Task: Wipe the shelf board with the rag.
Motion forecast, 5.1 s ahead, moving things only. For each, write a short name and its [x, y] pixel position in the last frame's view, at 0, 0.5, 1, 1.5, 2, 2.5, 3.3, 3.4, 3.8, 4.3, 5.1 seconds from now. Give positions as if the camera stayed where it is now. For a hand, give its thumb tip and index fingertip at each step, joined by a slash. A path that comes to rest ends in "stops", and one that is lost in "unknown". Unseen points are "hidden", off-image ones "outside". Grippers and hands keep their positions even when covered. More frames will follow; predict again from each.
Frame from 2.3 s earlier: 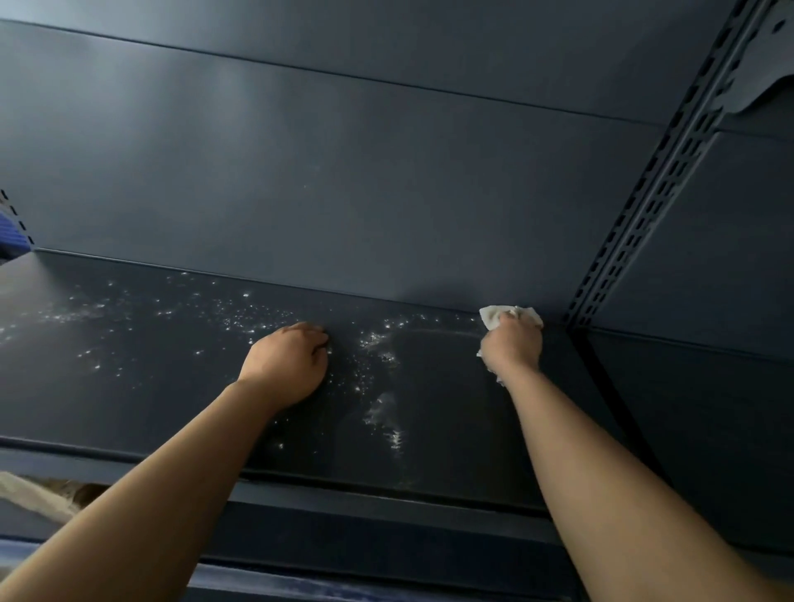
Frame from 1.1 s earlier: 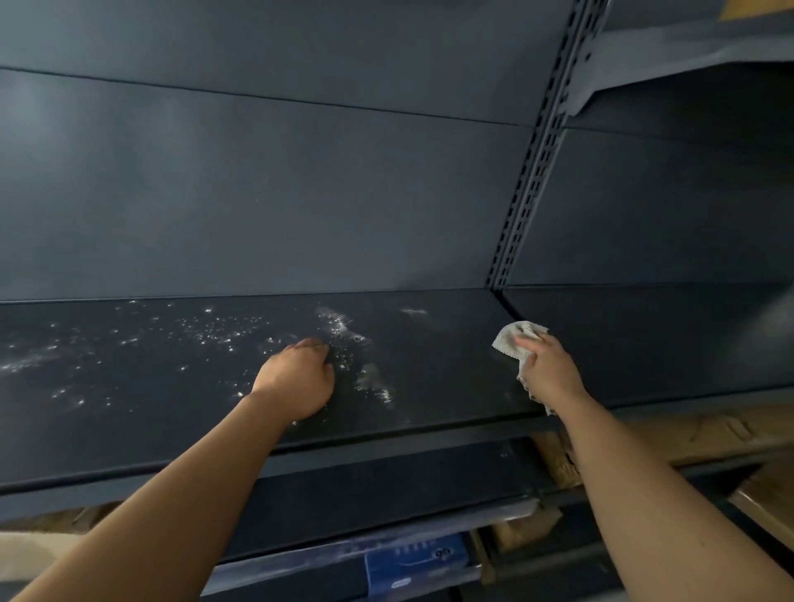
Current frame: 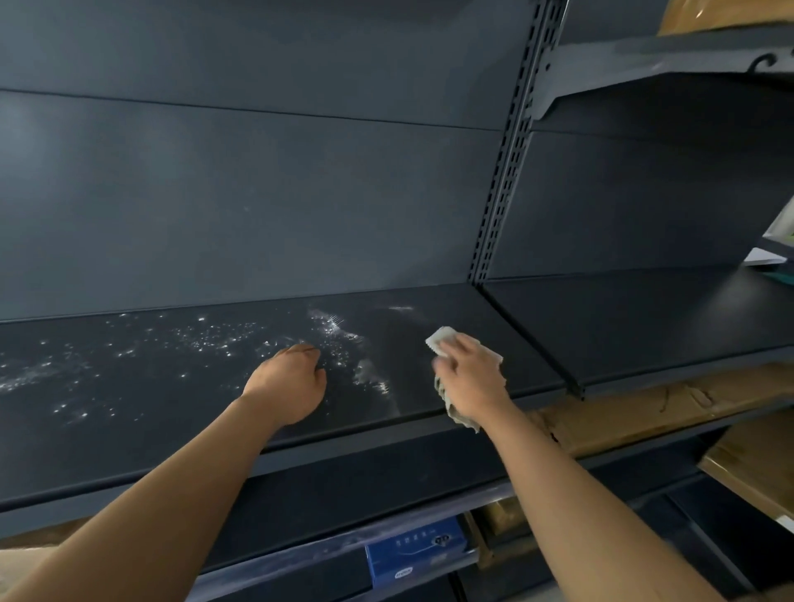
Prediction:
light ribbed rag: [448, 344] [477, 310] [411, 278] [363, 295] [456, 312] [349, 359] [295, 359] [248, 365] [383, 315] [274, 305] [277, 304]
left hand: [318, 366]/[314, 362] [316, 341]/[309, 334] [314, 335]/[313, 322] [314, 334]/[314, 320] [311, 354]/[308, 347] [211, 400]/[215, 388] [164, 405]/[167, 378] [167, 399]/[171, 370] [182, 374]/[179, 352] [169, 367]/[164, 340] [123, 379]/[123, 345]
right hand: [439, 356]/[436, 349] [474, 326]/[465, 308] [425, 296]/[409, 267] [366, 313]/[346, 296] [464, 330]/[454, 302] [359, 389]/[348, 351] [301, 390]/[288, 351] [271, 387]/[252, 350] [390, 340]/[382, 319] [294, 329]/[281, 294] [289, 324]/[279, 295]

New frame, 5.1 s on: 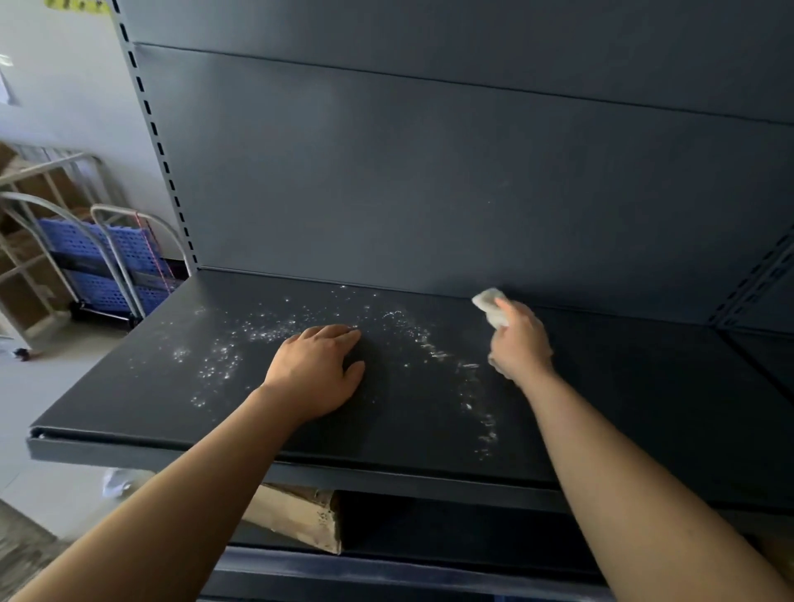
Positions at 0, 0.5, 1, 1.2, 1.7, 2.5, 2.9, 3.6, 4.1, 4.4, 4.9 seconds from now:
light ribbed rag: [491, 308] [382, 335] [518, 376] [423, 373] [488, 363] [467, 307] [410, 292] [330, 288] [282, 330] [410, 339] [302, 366]
left hand: [365, 358]/[361, 322] [316, 376]/[322, 343] [304, 382]/[313, 349] [303, 385]/[313, 349] [298, 370]/[304, 337] [333, 359]/[337, 328] [262, 341]/[268, 312] [216, 343]/[226, 315] [190, 367]/[208, 333] [164, 378]/[183, 353] [188, 392]/[208, 365]
right hand: [503, 333]/[493, 299] [400, 353]/[386, 318] [518, 411]/[517, 366] [427, 410]/[425, 363] [487, 389]/[484, 355] [468, 330]/[461, 308] [415, 313]/[412, 287] [349, 301]/[325, 273] [292, 349]/[280, 315] [416, 365]/[422, 322] [314, 391]/[313, 344]

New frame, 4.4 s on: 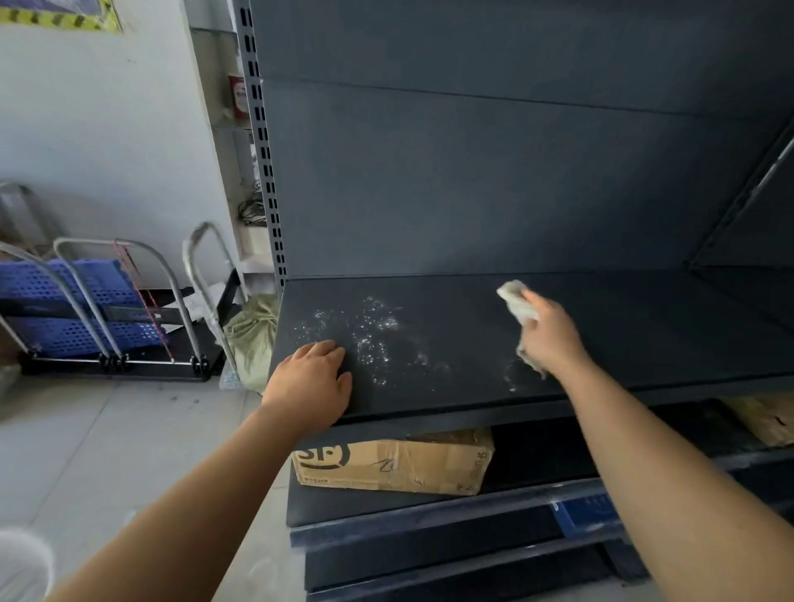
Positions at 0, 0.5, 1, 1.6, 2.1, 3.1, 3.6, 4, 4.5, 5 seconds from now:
light ribbed rag: [519, 304] [450, 338] [497, 326] [571, 303] [574, 297] [381, 341] [449, 303] [380, 284] [317, 288] [344, 297]
left hand: [349, 366]/[343, 346] [379, 372]/[371, 351] [451, 348]/[436, 336] [478, 351]/[458, 331] [478, 352]/[458, 331] [341, 376]/[333, 347] [322, 368]/[310, 344] [317, 359]/[305, 334] [316, 354]/[304, 330] [298, 367]/[296, 364]
right hand: [533, 322]/[523, 290] [470, 354]/[453, 320] [515, 340]/[496, 310] [573, 318]/[565, 302] [584, 320]/[570, 297] [397, 369]/[387, 331] [451, 337]/[452, 302] [402, 309]/[391, 283] [337, 303]/[318, 284] [364, 315]/[350, 292]

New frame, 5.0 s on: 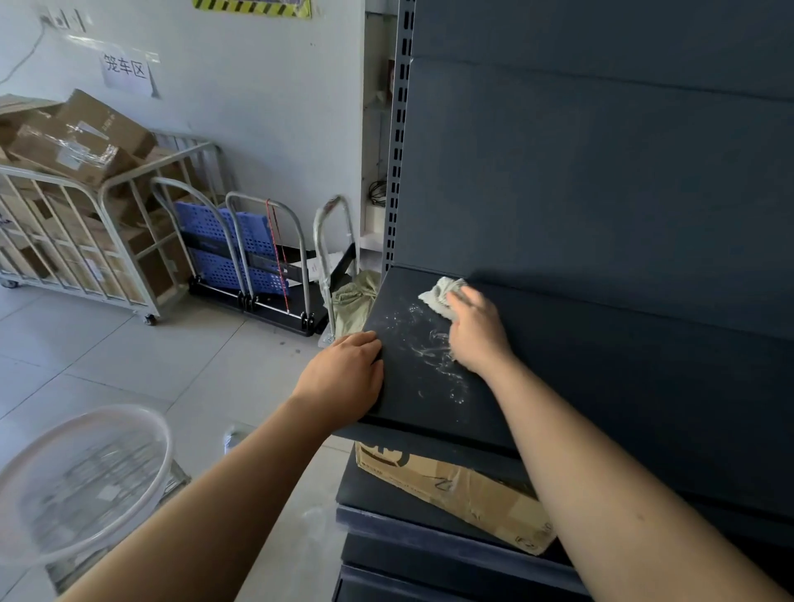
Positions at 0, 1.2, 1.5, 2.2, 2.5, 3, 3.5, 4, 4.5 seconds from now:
light ribbed rag: [443, 297] [411, 330] [389, 293] [391, 348] [357, 305] [366, 310] [490, 406] [346, 348] [354, 335]
left hand: [379, 358]/[379, 353] [373, 366]/[374, 355] [371, 373]/[368, 366] [367, 382]/[364, 372] [362, 383]/[360, 375] [362, 383]/[358, 384] [362, 384]/[361, 382] [356, 390]/[352, 391] [359, 388]/[353, 386]
right hand: [459, 321]/[451, 292] [441, 338]/[417, 326] [415, 298]/[387, 282] [422, 336]/[394, 346] [387, 295]/[351, 290] [396, 300]/[363, 299] [512, 378]/[489, 399] [372, 329]/[340, 344] [382, 317]/[347, 323]

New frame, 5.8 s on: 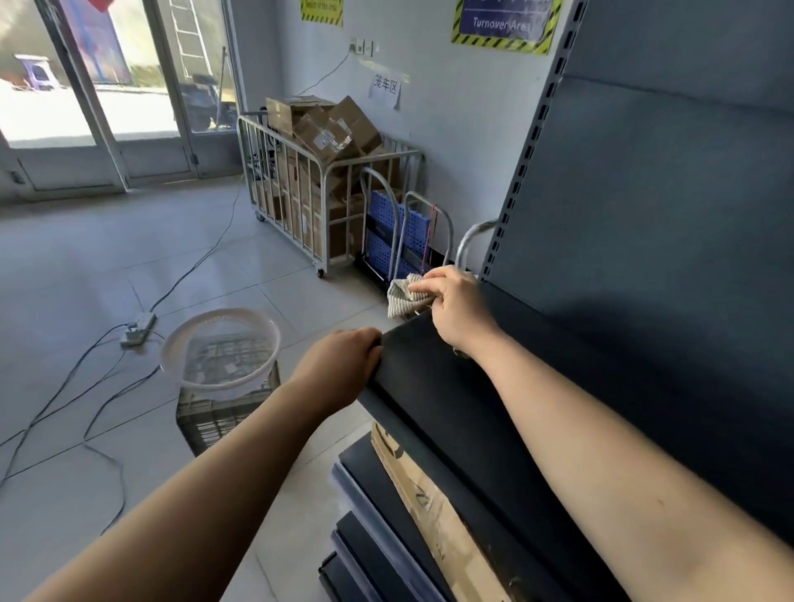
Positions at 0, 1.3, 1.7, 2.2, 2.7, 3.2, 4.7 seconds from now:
light ribbed rag: [408, 297] [480, 299] [424, 293] [520, 321] [506, 336] [518, 395] outside
left hand: [381, 342]/[380, 346] [389, 346]/[401, 329] [389, 347]/[402, 332] [389, 347]/[398, 338] [385, 357]/[394, 351] [351, 373]/[365, 360] [402, 522]/[419, 462]
right hand: [448, 300]/[412, 291] [488, 301]/[496, 283] [453, 294]/[434, 267] [512, 340]/[534, 324] [522, 364]/[520, 335] [520, 435]/[541, 398] outside

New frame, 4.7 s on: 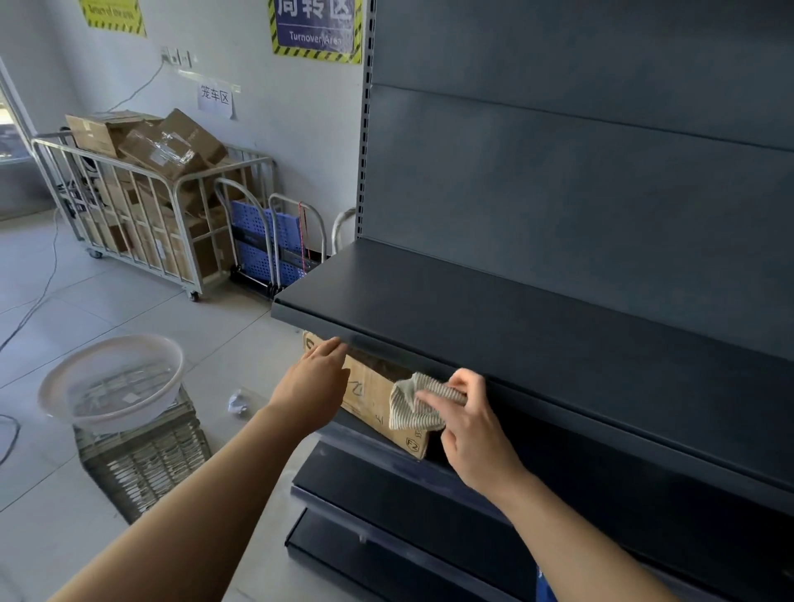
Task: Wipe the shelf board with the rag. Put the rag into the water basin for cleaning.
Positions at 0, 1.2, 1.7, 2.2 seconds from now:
light ribbed rag: [419, 403] [24, 336] [9, 322] [67, 326]
left hand: [350, 365]/[350, 333] outside outside [34, 331]/[39, 328]
right hand: [451, 421]/[422, 387] [54, 323]/[57, 295] [39, 310]/[37, 296] [93, 312]/[86, 307]

